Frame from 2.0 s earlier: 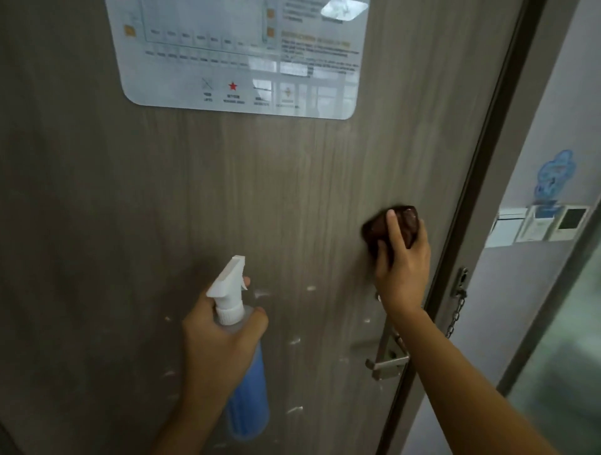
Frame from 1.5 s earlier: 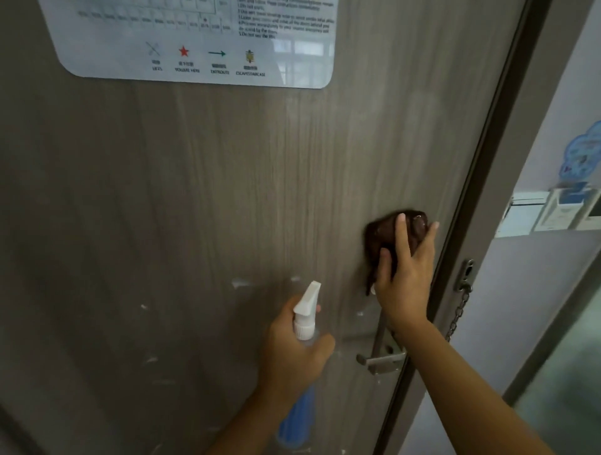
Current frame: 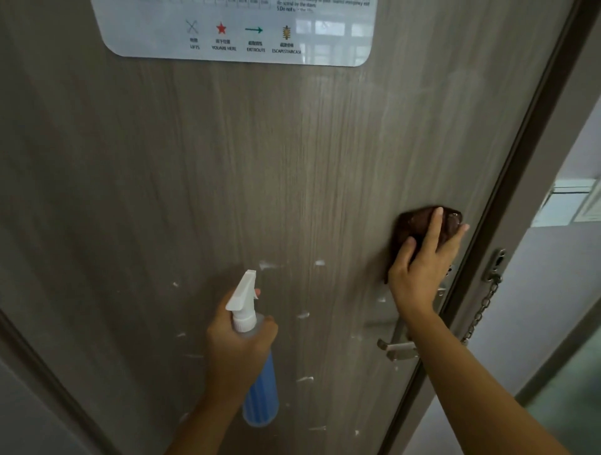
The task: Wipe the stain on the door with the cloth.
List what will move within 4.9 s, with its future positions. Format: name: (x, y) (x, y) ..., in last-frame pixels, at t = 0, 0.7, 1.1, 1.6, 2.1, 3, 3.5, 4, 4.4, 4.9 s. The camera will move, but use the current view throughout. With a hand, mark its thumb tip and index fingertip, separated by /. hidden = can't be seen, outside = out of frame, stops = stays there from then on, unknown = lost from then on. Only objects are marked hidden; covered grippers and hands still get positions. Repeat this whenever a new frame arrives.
blue spray bottle with white nozzle: (254, 350) (225, 322) (226, 324) (241, 326) (237, 335) (234, 334) (229, 338) (224, 342) (223, 348) (234, 352)
dark brown cloth: (424, 235) (344, 197) (340, 245) (359, 253) (362, 253) (378, 252) (355, 260) (350, 269) (377, 276) (352, 261)
left hand: (268, 321)/(260, 294) (247, 296)/(235, 271) (248, 295)/(235, 270) (261, 299)/(252, 279) (260, 308)/(249, 289) (256, 304)/(244, 282) (248, 306)/(236, 284) (244, 312)/(233, 292) (247, 315)/(230, 300) (252, 319)/(242, 297)
right hand: (410, 238)/(442, 210) (342, 206)/(345, 179) (331, 253)/(345, 227) (346, 260)/(370, 233) (346, 259)/(375, 236) (363, 257)/(392, 234) (343, 268)/(366, 242) (333, 278)/(385, 248) (362, 280)/(400, 257) (342, 271)/(365, 239)

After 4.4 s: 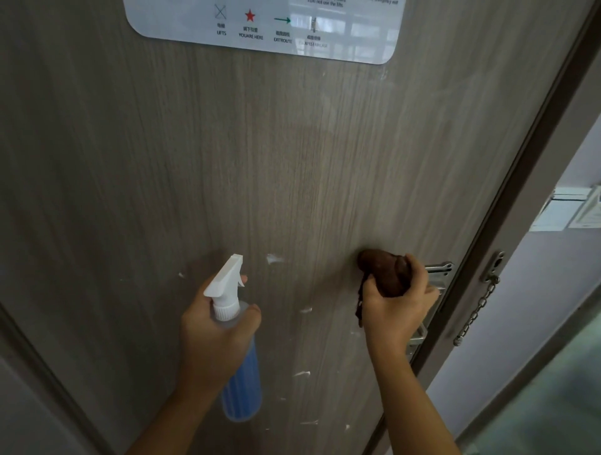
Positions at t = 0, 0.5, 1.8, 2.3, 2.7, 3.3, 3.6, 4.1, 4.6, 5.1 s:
blue spray bottle with white nozzle: (235, 340) (246, 343) (258, 341) (265, 336) (304, 334) (324, 321) (334, 302) (377, 253) (381, 242) (333, 245)
dark brown cloth: (384, 273) (359, 257) (412, 237) (444, 235) (420, 237) (449, 211) (504, 142) (504, 84) (439, 104) (391, 119)
left hand: (258, 307)/(243, 292) (262, 312)/(256, 289) (274, 311)/(267, 292) (282, 307)/(276, 292) (319, 307)/(319, 294) (339, 293)/(334, 274) (344, 272)/(344, 256) (386, 221)/(393, 195) (397, 205)/(394, 178) (348, 205)/(343, 182)
right hand: (369, 276)/(407, 255) (349, 267)/(374, 236) (403, 237)/(432, 219) (427, 233)/(459, 218) (412, 242)/(436, 216) (433, 215)/(461, 191) (482, 144)/(523, 129) (477, 101)/(528, 47) (419, 128)/(447, 67) (373, 144)/(401, 84)

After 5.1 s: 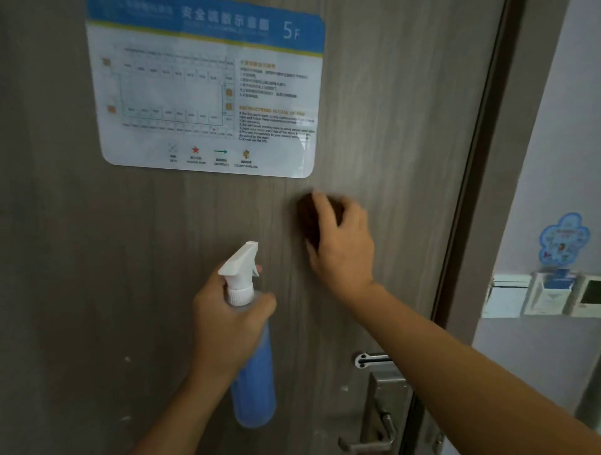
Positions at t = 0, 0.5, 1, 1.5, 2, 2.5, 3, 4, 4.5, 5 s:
blue spray bottle with white nozzle: (248, 337) (177, 350) (111, 357) (71, 383) (148, 453) outside (83, 454) (68, 453) outside outside
dark brown cloth: (319, 218) (287, 223) (245, 227) (182, 241) (307, 337) (236, 348) (251, 343) (200, 364) (201, 354) (200, 351)
left hand: (268, 296)/(261, 277) (204, 304)/(193, 285) (144, 312)/(125, 296) (109, 343)/(96, 322) (184, 422)/(188, 388) (161, 426)/(152, 389) (132, 417)/(113, 391) (109, 417)/(98, 388) (90, 429)/(73, 395) (82, 431)/(68, 400)
right hand: (309, 237)/(321, 192) (279, 247)/(290, 199) (246, 249)/(239, 201) (188, 258)/(174, 215) (294, 338)/(318, 319) (223, 361)/(245, 329) (235, 344)/(263, 328) (196, 373)/(198, 339) (190, 359)/(211, 326) (190, 354)/(211, 322)

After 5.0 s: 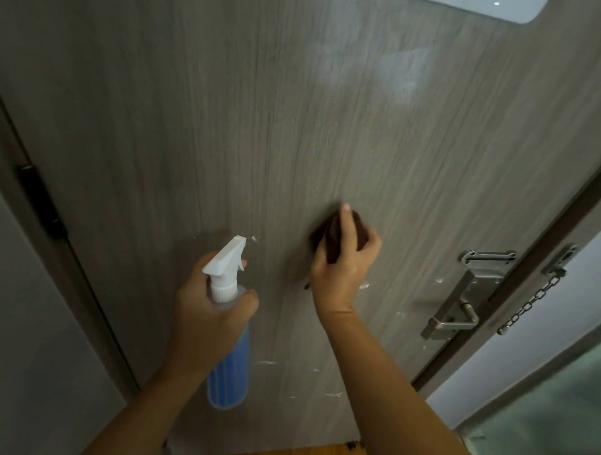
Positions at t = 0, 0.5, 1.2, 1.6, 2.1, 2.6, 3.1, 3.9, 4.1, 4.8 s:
blue spray bottle with white nozzle: (226, 325) (199, 337) (157, 343) (149, 346) (123, 348) (104, 347) (47, 355) (11, 394) (0, 417) (2, 409)
dark brown cloth: (337, 235) (298, 237) (247, 252) (243, 241) (246, 236) (253, 232) (162, 193) (116, 245) (124, 249) (94, 193)
left hand: (255, 295)/(246, 267) (231, 302)/(226, 269) (189, 305)/(174, 279) (180, 307)/(168, 286) (154, 307)/(138, 282) (134, 305)/(118, 275) (90, 304)/(60, 272) (37, 331)/(0, 293) (28, 349)/outside (23, 334)/outside
right hand: (326, 237)/(346, 207) (291, 237)/(320, 221) (238, 263)/(259, 230) (227, 249)/(255, 217) (226, 241)/(261, 213) (243, 235)/(272, 206) (155, 199)/(153, 163) (116, 245)/(113, 225) (127, 249)/(123, 226) (82, 188)/(82, 160)

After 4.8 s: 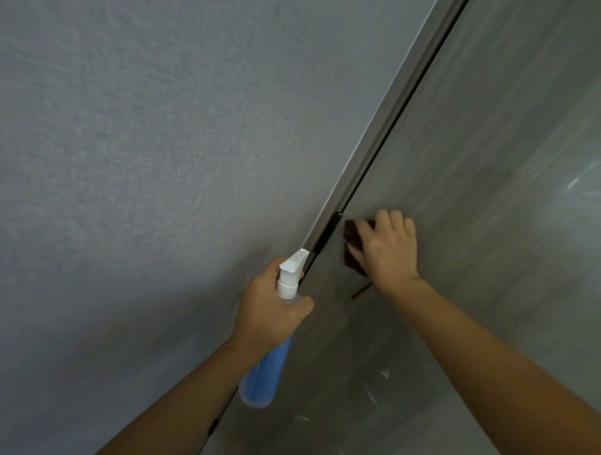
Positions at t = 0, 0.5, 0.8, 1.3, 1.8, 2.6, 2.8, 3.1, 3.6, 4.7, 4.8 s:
blue spray bottle with white nozzle: (275, 330) (274, 334) (298, 329) (333, 362) outside outside outside outside outside outside outside
dark brown cloth: (360, 246) (354, 286) (403, 242) (416, 367) outside outside outside outside outside outside outside
left hand: (305, 301)/(301, 281) (306, 305)/(303, 283) (329, 303)/(331, 277) (367, 343)/(373, 316) outside outside outside outside outside outside outside
right hand: (357, 240)/(369, 226) (358, 303)/(360, 284) (399, 241)/(418, 225) (407, 363)/(429, 350) outside outside outside outside outside outside outside

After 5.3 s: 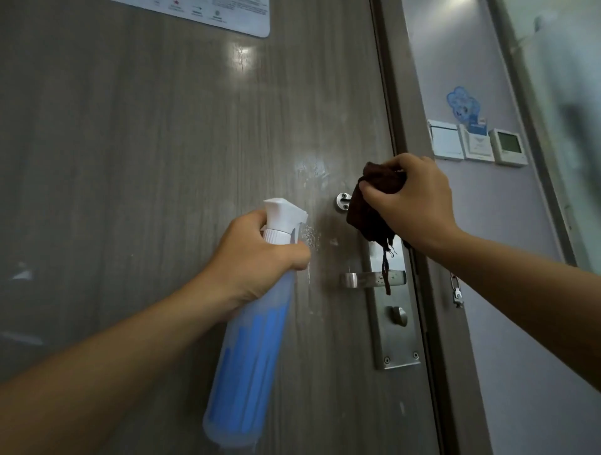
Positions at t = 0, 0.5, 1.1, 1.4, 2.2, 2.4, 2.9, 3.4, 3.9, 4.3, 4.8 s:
blue spray bottle with white nozzle: (258, 324) (203, 299) (150, 271) (154, 273) (155, 275) (154, 275) (158, 276) stops
dark brown cloth: (377, 203) (361, 215) (327, 234) (322, 231) (324, 235) (337, 224) (312, 239) (306, 218) (286, 241) (285, 192) (275, 225)
left hand: (306, 258)/(295, 242) (252, 233)/(241, 222) (190, 217)/(192, 195) (198, 217)/(193, 195) (194, 216)/(188, 188) (192, 215)/(189, 191) (198, 216)/(191, 194) (196, 214)/(194, 190) (196, 215)/(195, 189) (198, 214)/(193, 190) (199, 213)/(189, 190)
right hand: (363, 184)/(376, 170) (346, 195)/(366, 177) (324, 237)/(335, 213) (322, 238)/(326, 219) (313, 238)/(320, 216) (327, 221)/(339, 203) (304, 245)/(315, 222) (299, 215)/(306, 197) (285, 259)/(279, 222) (276, 196)/(269, 168) (268, 242)/(260, 200)

